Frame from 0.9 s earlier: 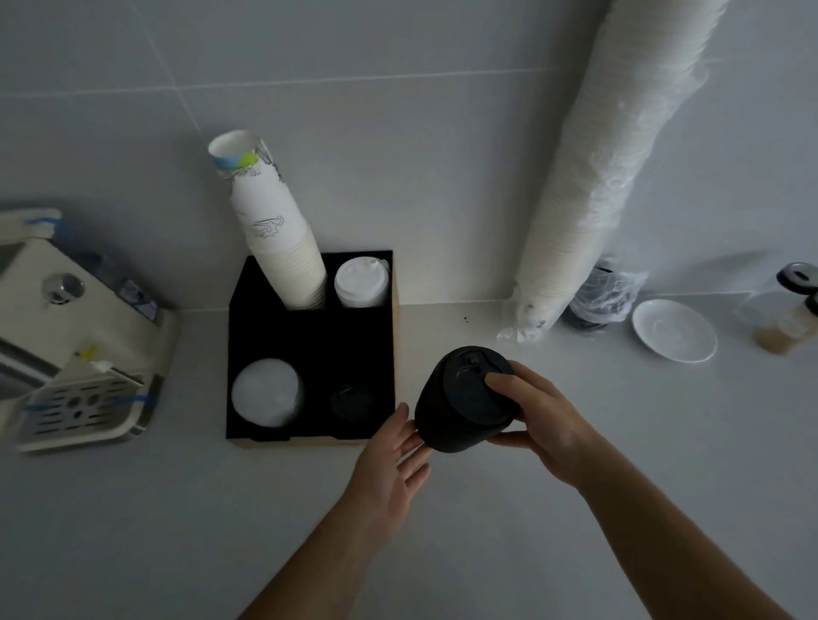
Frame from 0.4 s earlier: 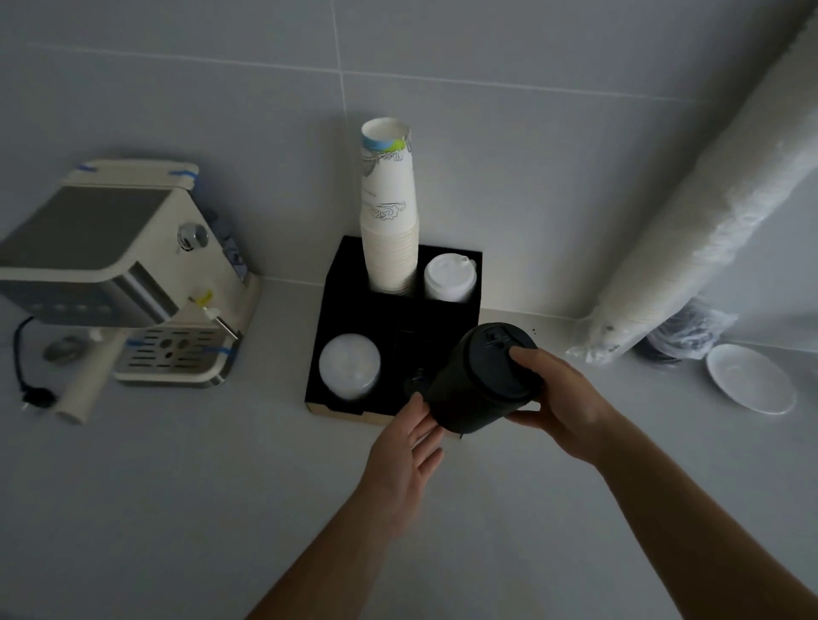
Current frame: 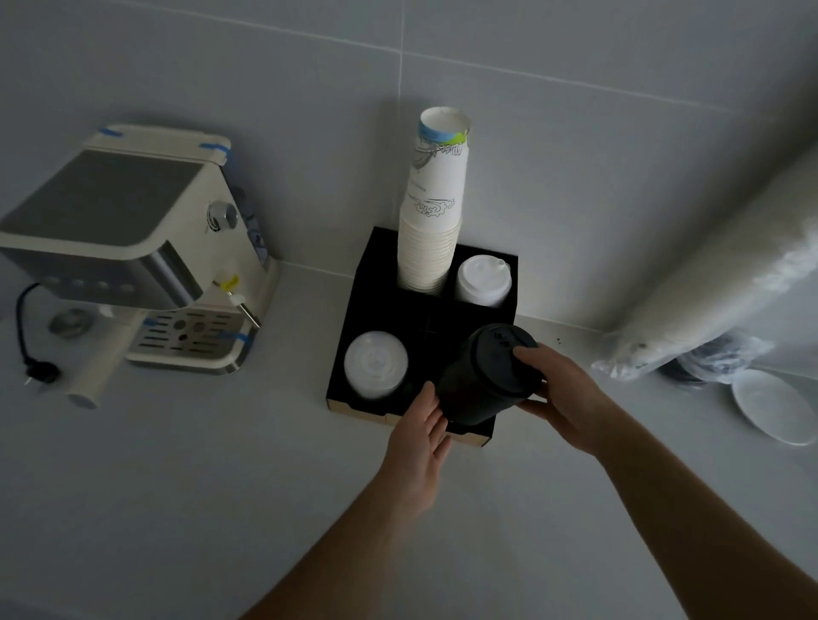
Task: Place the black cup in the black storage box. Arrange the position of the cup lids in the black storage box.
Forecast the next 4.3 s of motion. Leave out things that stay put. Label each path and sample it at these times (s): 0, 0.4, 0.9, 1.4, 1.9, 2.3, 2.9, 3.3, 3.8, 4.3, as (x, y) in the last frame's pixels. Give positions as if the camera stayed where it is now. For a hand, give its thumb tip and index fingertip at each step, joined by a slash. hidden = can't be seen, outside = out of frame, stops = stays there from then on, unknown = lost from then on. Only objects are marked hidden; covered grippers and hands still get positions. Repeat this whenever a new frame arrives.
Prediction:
black lidded cup: (488, 373) (474, 362) (467, 368) (467, 370) (477, 366) (479, 363) (480, 359) (478, 360) (480, 351) (480, 351)
left hand: (433, 384)/(444, 390) (422, 363)/(432, 370) (433, 360)/(441, 367) (435, 352)/(456, 362) (458, 342)/(458, 357) (471, 341)/(477, 347) (469, 337)/(474, 344) (458, 344)/(451, 354) (344, 386)/(348, 382) (357, 370)/(353, 377)
right hand: (514, 353)/(500, 349) (491, 340)/(480, 338) (479, 345)/(469, 339) (477, 345)/(481, 350) (495, 348)/(495, 347) (498, 352)/(499, 357) (505, 354)/(497, 344) (523, 346)/(529, 337) (424, 395)/(429, 370) (372, 383)/(393, 342)

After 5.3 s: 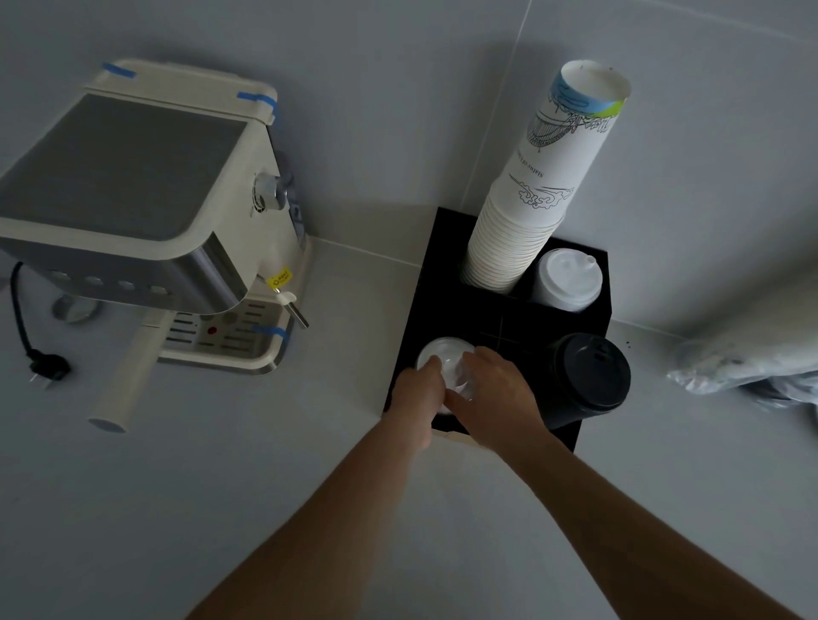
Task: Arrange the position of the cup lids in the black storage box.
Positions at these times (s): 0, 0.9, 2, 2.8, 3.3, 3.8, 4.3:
left hand: (435, 358)/(434, 372) (439, 373)/(439, 368) (430, 356)/(437, 349) (546, 302)/(554, 294) (574, 302)/(574, 309) (576, 304)/(567, 293) (571, 297)/(563, 302)
right hand: (442, 393)/(459, 383) (445, 400)/(462, 384) (533, 369)/(522, 352) (626, 284)/(630, 268) (569, 297)/(591, 252) (565, 293)/(590, 257) (565, 291)/(595, 252)

